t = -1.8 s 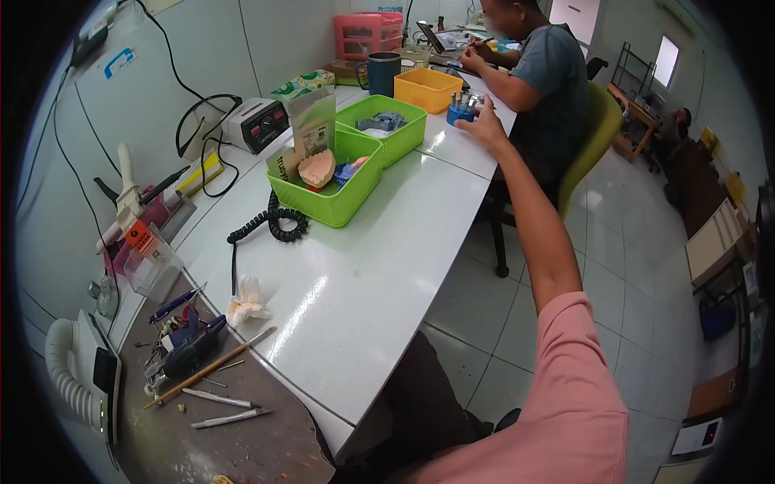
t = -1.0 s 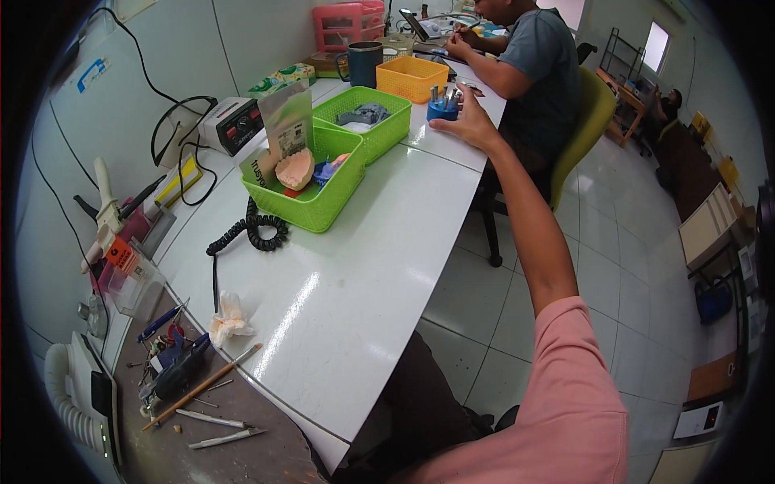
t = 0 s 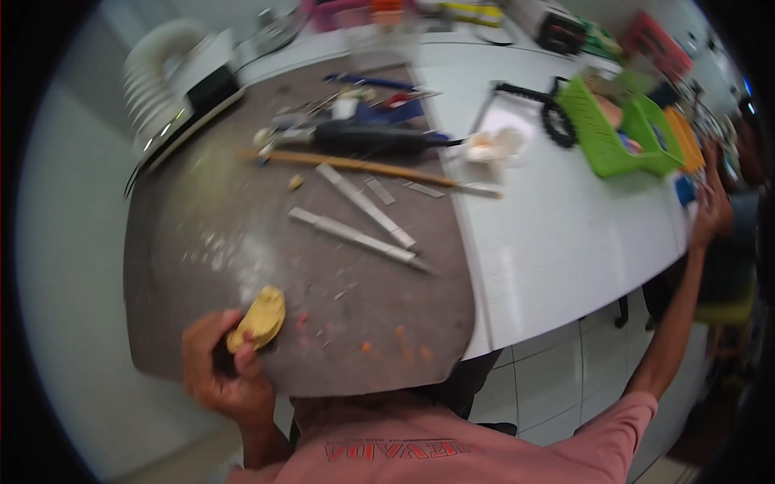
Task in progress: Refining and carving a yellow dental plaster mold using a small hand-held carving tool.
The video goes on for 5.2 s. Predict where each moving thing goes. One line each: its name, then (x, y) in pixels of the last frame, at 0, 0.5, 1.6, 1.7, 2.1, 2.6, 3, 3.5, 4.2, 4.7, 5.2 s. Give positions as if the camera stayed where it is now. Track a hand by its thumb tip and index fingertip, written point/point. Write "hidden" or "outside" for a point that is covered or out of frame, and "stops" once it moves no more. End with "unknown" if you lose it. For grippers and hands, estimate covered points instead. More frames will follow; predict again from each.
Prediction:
yellow dental plaster mold: (259, 318) (274, 334) (265, 339) (264, 339) (263, 338) (254, 344) (257, 342) (244, 349) (247, 350) (251, 345) (258, 339)
small metal screwdriver: hidden hidden (262, 363) (263, 363) (254, 361) (250, 356) (252, 354) (250, 360) (247, 367) (244, 363) (241, 359)
left hand: (250, 341)/(229, 316) (283, 358)/(250, 340) (271, 363)/(250, 341) (269, 360)/(249, 340) (271, 360)/(248, 336) (262, 357)/(244, 330) (260, 358)/(246, 336) stops
right hand: (677, 158)/(679, 149) (719, 147)/(707, 139) (278, 365)/(245, 347) (279, 365)/(247, 347) (268, 361)/(240, 347) (269, 364)/(243, 346) (267, 374)/(247, 343) (264, 356)/(252, 335) (252, 366)/(230, 353) (256, 366)/(230, 349) (274, 382)/(243, 357)

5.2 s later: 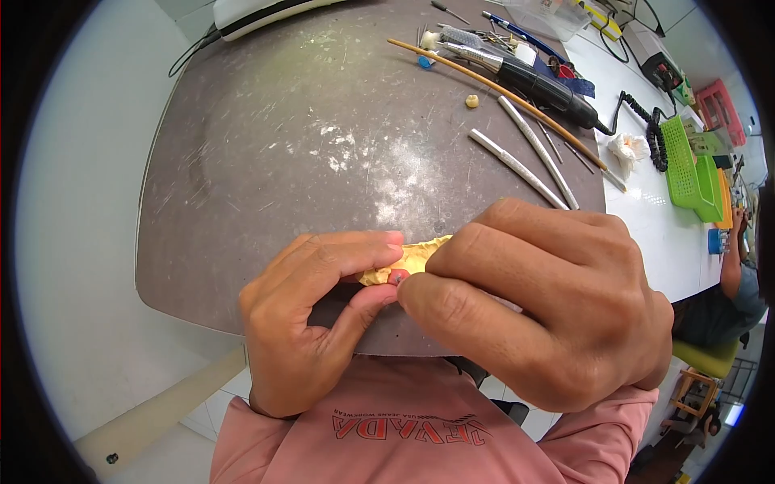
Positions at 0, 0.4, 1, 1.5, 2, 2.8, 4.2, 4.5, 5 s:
yellow dental plaster mold: (409, 260) (420, 257) (411, 256) (415, 254) (422, 253) (425, 256) (418, 255) (421, 273) (427, 271)
small metal screwdriver: (438, 285) (435, 281) (415, 274) (440, 261) (443, 266) (442, 274) (456, 270) (525, 242) (530, 214)
right hand: (450, 318)/(434, 280) (419, 330)/(479, 250) (422, 289)/(465, 262) (450, 282)/(471, 240) (443, 301)/(474, 247) (420, 298)/(457, 240) (462, 273)/(466, 245) (530, 259)/(541, 236) (551, 234)/(556, 220)

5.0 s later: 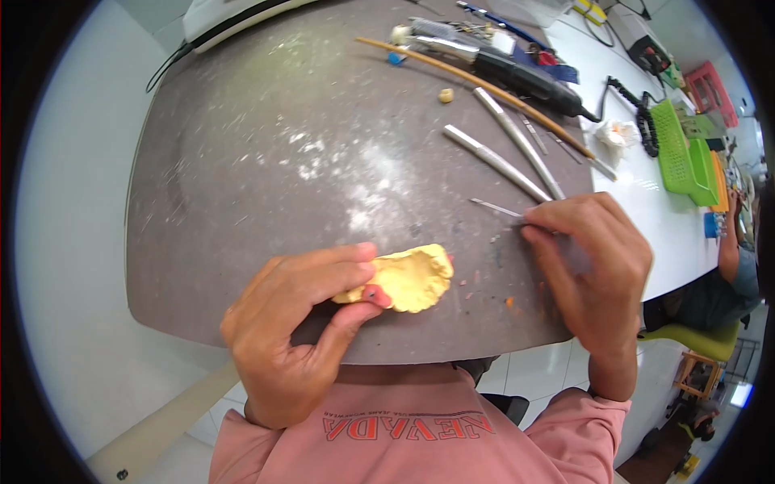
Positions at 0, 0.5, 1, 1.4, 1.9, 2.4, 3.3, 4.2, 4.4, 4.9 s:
yellow dental plaster mold: (406, 278) (391, 263) (386, 269) (386, 269) (386, 269) (386, 269) (386, 269) (386, 269) (389, 262) (394, 259)
black rotary handpiece: (511, 74) (511, 74) (511, 74) (495, 75) (549, 69) (554, 70) (539, 53) stops
long wooden paintbrush: (490, 86) (490, 86) (490, 86) (490, 86) (463, 85) (481, 124) (477, 103) stops
thin metal bur: hidden hidden hidden hidden (479, 91) (479, 91) hidden (455, 314) (397, 281) (397, 283)
left hand: (381, 303)/(367, 273) (385, 301)/(353, 261) (384, 319)/(330, 257) (331, 328)/(297, 240) (317, 84)/(341, 39) (375, 109)/(376, 80) (342, 155)/(345, 84) (403, 317)/(358, 251) (385, 290)/(362, 225) (385, 289)/(365, 220)
right hand: (536, 231)/(540, 217) (601, 172)/(599, 157) (565, 154)/(567, 141) (518, 106)/(520, 66) (563, 107)/(573, 74) (568, 100)/(574, 73) (566, 113)/(565, 90) (445, 327)/(464, 299) (414, 285)/(423, 260) (420, 285)/(418, 262)

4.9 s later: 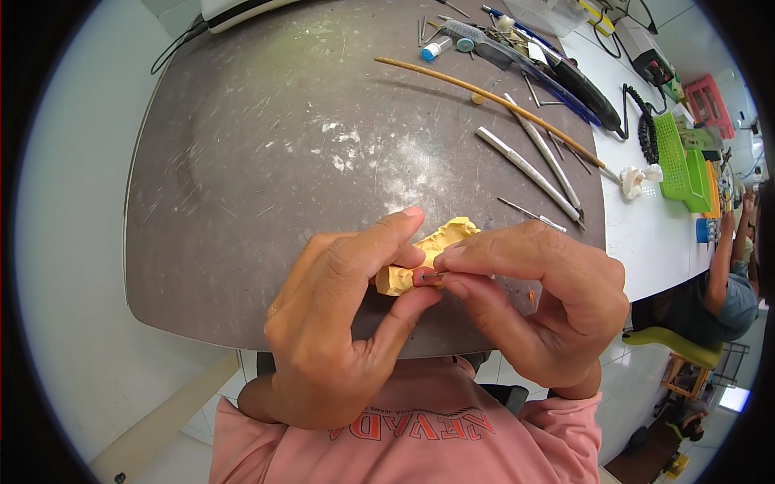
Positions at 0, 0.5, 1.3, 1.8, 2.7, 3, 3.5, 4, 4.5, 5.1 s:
yellow dental plaster mold: (430, 252) (426, 255) (427, 250) (427, 252) (437, 257) (430, 253) (417, 264) (419, 266) (419, 266) (411, 264)
thin metal bur: (436, 276) (434, 278) (434, 275) (435, 277) (465, 270) (522, 294) (499, 349) (444, 313) (444, 311) (437, 307)
left hand: (415, 283)/(409, 212) (415, 285)/(407, 212) (415, 282)/(409, 211) (416, 281)/(408, 212) (425, 291)/(411, 227) (418, 314)/(407, 269) (412, 321)/(411, 308) (422, 315)/(414, 304) stops
right hand: (458, 278)/(462, 255) (461, 280)/(457, 260) (456, 280)/(461, 261) (458, 280)/(462, 265) (489, 275)/(508, 266) (512, 302)/(543, 292) (484, 328)/(494, 311) (458, 327)/(467, 309) (459, 329)/(466, 306) (455, 330)/(461, 308)

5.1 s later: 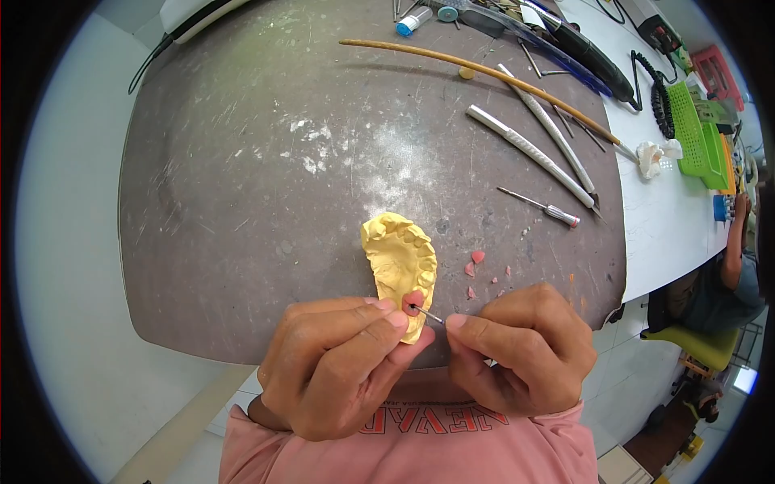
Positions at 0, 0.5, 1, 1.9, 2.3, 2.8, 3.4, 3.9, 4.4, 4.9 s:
yellow dental plaster mold: (401, 266) (398, 267) (391, 265) (424, 251) (413, 254) (373, 254) (378, 245) (422, 250) stops
thin metal bur: (430, 315) (428, 317) (452, 296) (496, 256) stops
silver craft knife: (553, 132) (553, 132) (553, 132) (616, 128) (682, 161) (681, 323) (454, 366) (491, 359) (484, 374) (480, 371)
left hand: (423, 320)/(403, 314) (425, 320)/(401, 313) (413, 325)/(395, 314) (411, 317)/(398, 309) (397, 314)/(384, 299) (375, 304)/(344, 276) (368, 293)/(346, 253) (396, 307)/(387, 281) (401, 307)/(398, 290) (402, 310)/(397, 288)
right hand: (453, 335)/(455, 317) (452, 337)/(453, 313) (493, 312)/(508, 290) (646, 196)/(656, 157) (690, 197)/(684, 185) (610, 332)/(640, 282) (430, 347)/(450, 338) (457, 352)/(472, 345) (448, 361)/(469, 352) (443, 364)/(464, 349)

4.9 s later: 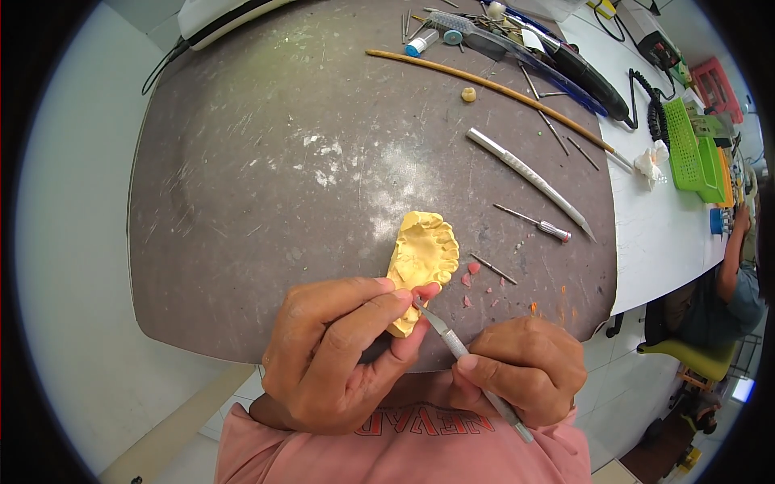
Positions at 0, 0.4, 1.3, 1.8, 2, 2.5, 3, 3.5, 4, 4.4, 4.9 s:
silver craft knife: (478, 374) (477, 370) (538, 380) (518, 397) (493, 387) (487, 377) (486, 376) (480, 372) (494, 377) (494, 381) (481, 375)
left hand: (406, 317)/(404, 296) (407, 318)/(406, 296) (408, 315)/(406, 294) (407, 312)/(403, 314) (410, 313)/(405, 316) (404, 315)/(403, 322) (402, 316)/(402, 323) (406, 310)/(407, 315) (399, 316)/(407, 314) (388, 318)/(405, 309) (402, 315)/(394, 319)
right hand: (444, 369)/(464, 353) (443, 371)/(462, 354) (514, 368)/(541, 369) (467, 395)/(500, 382) (450, 379)/(478, 370) (451, 371)/(470, 360) (451, 374)/(468, 362) (454, 381)/(460, 363) (449, 382)/(479, 368) (454, 371)/(479, 368) (453, 373)/(462, 364)

